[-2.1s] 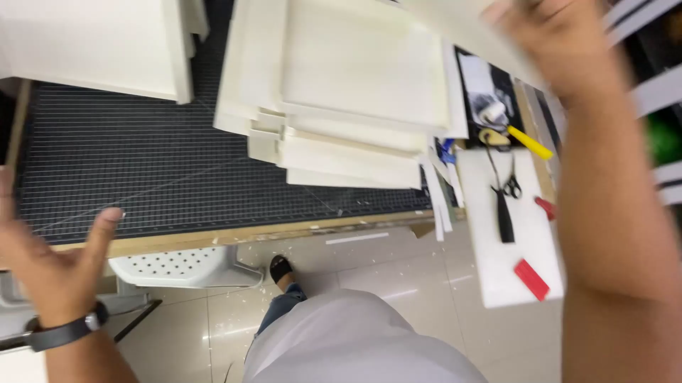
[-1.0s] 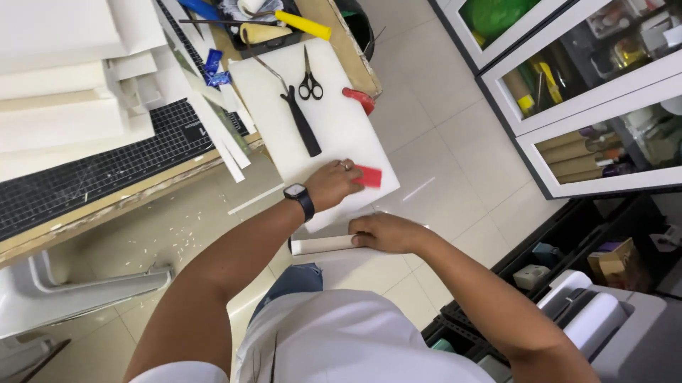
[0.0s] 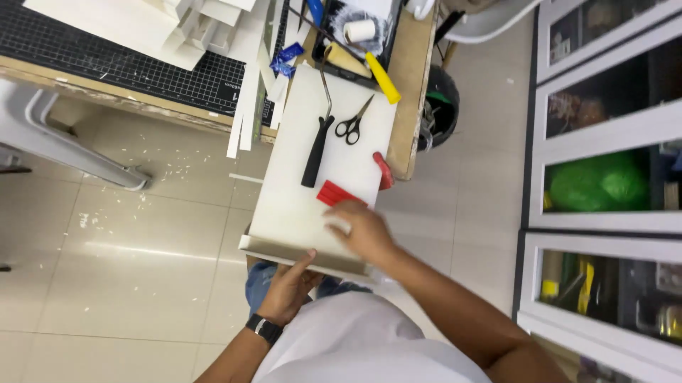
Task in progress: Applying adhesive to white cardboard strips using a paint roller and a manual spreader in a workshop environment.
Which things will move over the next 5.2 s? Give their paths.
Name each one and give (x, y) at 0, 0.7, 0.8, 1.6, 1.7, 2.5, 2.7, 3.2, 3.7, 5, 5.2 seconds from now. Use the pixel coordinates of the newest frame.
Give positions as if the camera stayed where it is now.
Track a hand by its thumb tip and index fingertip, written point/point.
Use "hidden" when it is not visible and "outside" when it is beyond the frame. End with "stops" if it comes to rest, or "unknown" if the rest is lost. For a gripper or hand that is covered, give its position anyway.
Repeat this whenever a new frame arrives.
white cardboard box panel: (304, 262) (310, 252) (314, 253) (319, 253) (314, 258) (311, 261) (313, 266) (303, 269) (305, 265) (298, 272) (296, 272)
yellow-handled paint roller: (371, 59) (382, 31) (394, 2) (392, 2) (418, 19) (376, 11) (400, 71) (394, 306) (385, 311) (284, 313) (283, 317)
left hand: (312, 254)/(309, 240) (331, 241)/(296, 235) (334, 243)/(298, 240) (323, 254)/(323, 274) (322, 262)/(300, 267) (308, 259)/(296, 261) (307, 265)/(297, 260) (303, 267)/(297, 266) (304, 265)/(297, 264) (303, 271)/(299, 265) (301, 273)/(297, 266)
right hand: (327, 226)/(324, 215) (390, 36)/(384, 29) (405, 11)/outside (401, 7)/outside (425, 18)/(415, 13) (382, 12)/outside (410, 73)/(404, 60) (417, 286)/(398, 283) (404, 285)/(388, 279) (312, 269)/(293, 260) (314, 272)/(295, 261)

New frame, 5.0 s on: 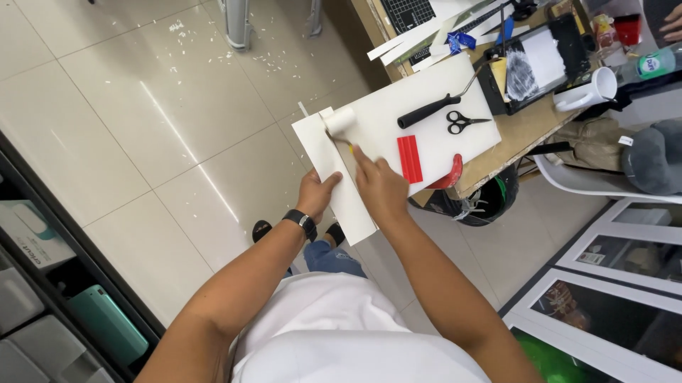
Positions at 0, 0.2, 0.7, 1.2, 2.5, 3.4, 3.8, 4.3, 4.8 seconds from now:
white cardboard box panel: (335, 170) (333, 168) (334, 169) (332, 168) (344, 167) (369, 153) (364, 165) (364, 165) (362, 155)
red plastic spreader: (410, 160) (410, 160) (410, 160) (410, 160) (410, 160) (406, 150) (325, 206) (332, 181) (333, 179)
yellow-handled paint roller: (351, 148) (349, 147) (339, 131) (343, 139) (551, 132) outside outside hidden hidden
left hand: (342, 171)/(338, 168) (340, 170)/(336, 167) (343, 170)/(339, 168) (342, 170)/(337, 167) (346, 171)/(337, 162) (354, 173)/(367, 162) (360, 165)/(370, 157) (362, 167)/(365, 159) (322, 152)/(355, 155)
right hand: (360, 168)/(355, 148) (360, 170)/(355, 150) (350, 154)/(345, 133) (352, 163)/(348, 142) (512, 165)/(525, 150) (400, 155)/(421, 145) (346, 184)/(332, 189) (369, 170)/(335, 156) (365, 169)/(337, 174)

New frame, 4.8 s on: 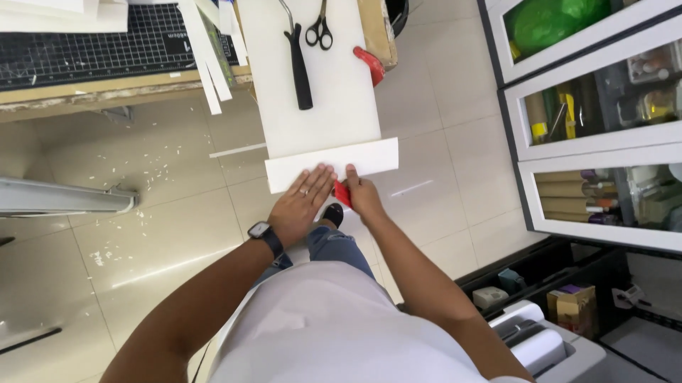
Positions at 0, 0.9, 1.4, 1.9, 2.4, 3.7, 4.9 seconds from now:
red plastic spreader: (341, 193) (371, 167) (408, 153) (351, 171) (285, 181) (269, 182) (338, 166)
left hand: (320, 204)/(335, 177) (311, 189)/(330, 158) (311, 188)/(330, 157) (317, 192)/(328, 157) (292, 195)/(259, 163) (295, 192)/(274, 166) (298, 194)/(281, 185)
right hand: (347, 166)/(337, 188) (376, 182)/(377, 160) (409, 166)/(419, 147) (352, 184)/(359, 169) (295, 196)/(296, 170) (286, 188)/(267, 172) (344, 179)/(343, 170)

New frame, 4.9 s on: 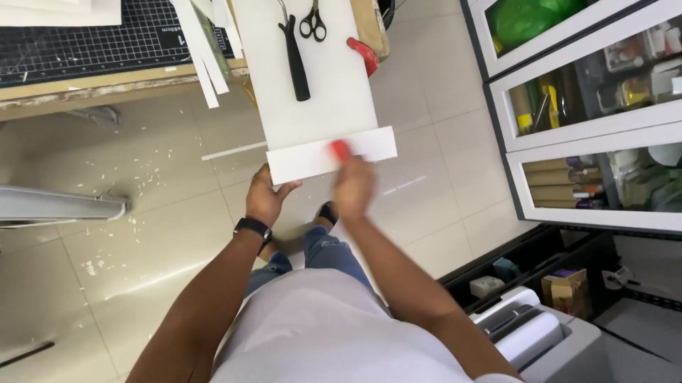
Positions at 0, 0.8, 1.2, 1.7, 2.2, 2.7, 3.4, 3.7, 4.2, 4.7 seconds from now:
white cardboard box panel: (329, 155) (323, 157) (321, 156) (324, 156) (325, 156) (326, 157) (326, 154) (323, 154) (318, 156) (311, 161)
red plastic spreader: (340, 151) (401, 129) (384, 142) (394, 152) (399, 156) (399, 156) (391, 152) (383, 140) (358, 145) (321, 142)
left hand: (302, 179)/(284, 171) (293, 183)/(258, 159) (363, 170)/(365, 159) (364, 166)/(362, 152) (364, 166)/(362, 153) (364, 166)/(362, 154) (354, 168)/(352, 155) (343, 168)/(339, 154) (343, 170)/(334, 154) (312, 178)/(242, 165)
right hand: (346, 164)/(345, 155) (403, 142)/(407, 120) (392, 149)/(386, 136) (403, 154)/(395, 148) (408, 157)/(404, 154) (405, 161)/(399, 150) (399, 154)/(393, 147) (393, 143)/(387, 136) (370, 148)/(360, 138) (327, 148)/(316, 131)

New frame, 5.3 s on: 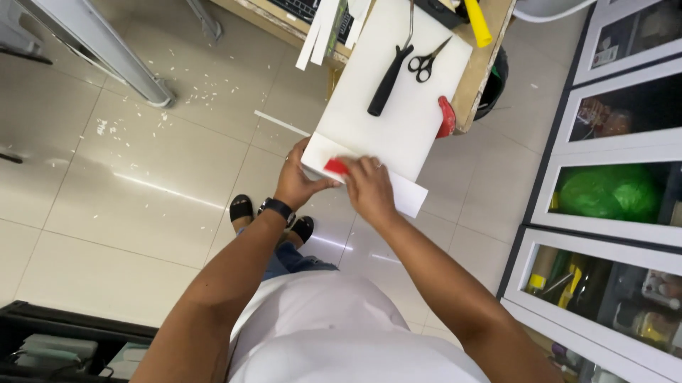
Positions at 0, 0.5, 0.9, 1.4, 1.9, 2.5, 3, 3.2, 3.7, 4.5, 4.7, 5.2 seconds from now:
white cardboard box panel: (365, 176) (374, 182) (372, 182) (370, 180) (361, 174) (363, 173) (347, 167) (349, 168) (346, 170) (361, 166) (352, 165) (352, 167)
red plastic spreader: (337, 167) (319, 147) (319, 147) (315, 145) (376, 178) (341, 166) (385, 186) (336, 160) (300, 148) (429, 203) (418, 205) (413, 204)
left hand: (342, 184)/(314, 138) (336, 185)/(317, 146) (337, 182)/(321, 145) (333, 176)/(319, 144) (323, 177)/(320, 152) (316, 176)/(310, 160) (300, 168)/(288, 155) (303, 169)/(291, 155) (296, 165)/(292, 153) (322, 170)/(321, 117) (370, 207)/(382, 194) (381, 201)/(389, 192)
right hand: (343, 176)/(339, 160) (327, 156)/(325, 141) (326, 158)/(326, 140) (323, 156)/(322, 140) (374, 192)/(382, 181) (337, 186)/(350, 163) (376, 208)/(385, 195) (328, 184)/(335, 170) (298, 174)/(302, 152) (424, 214)/(438, 199) (417, 215)/(422, 200) (418, 211)/(417, 202)

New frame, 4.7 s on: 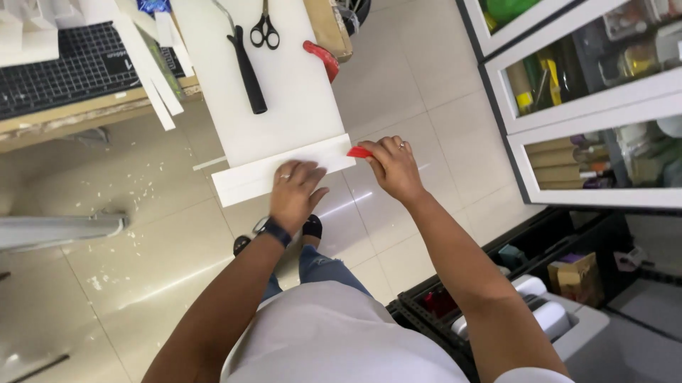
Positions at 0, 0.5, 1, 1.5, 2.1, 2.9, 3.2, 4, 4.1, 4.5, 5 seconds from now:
white cardboard box panel: (281, 168) (283, 169) (284, 170) (283, 169) (284, 168) (275, 175) (284, 171) (292, 166) (290, 167) (302, 165) (304, 163)
red plastic spreader: (359, 152) (355, 155) (356, 160) (354, 154) (337, 149) (287, 165) (340, 162) (253, 180) (310, 166) (266, 182) (254, 184)
left hand: (325, 187)/(324, 169) (330, 174)/(329, 162) (330, 173)/(330, 162) (325, 173)/(325, 163) (326, 172)/(320, 161) (284, 189)/(244, 165) (256, 201)/(207, 176) (260, 199)/(236, 182) (259, 196)/(232, 180) (267, 198)/(243, 178) (263, 202)/(244, 177)
right hand: (366, 160)/(359, 146) (363, 158)/(356, 151) (364, 158)/(357, 156) (364, 154)/(355, 149) (350, 149)/(335, 143) (302, 166)/(284, 157) (347, 172)/(345, 148) (265, 197)/(255, 171) (313, 183)/(316, 156) (265, 196)/(276, 170) (254, 198)/(264, 173)

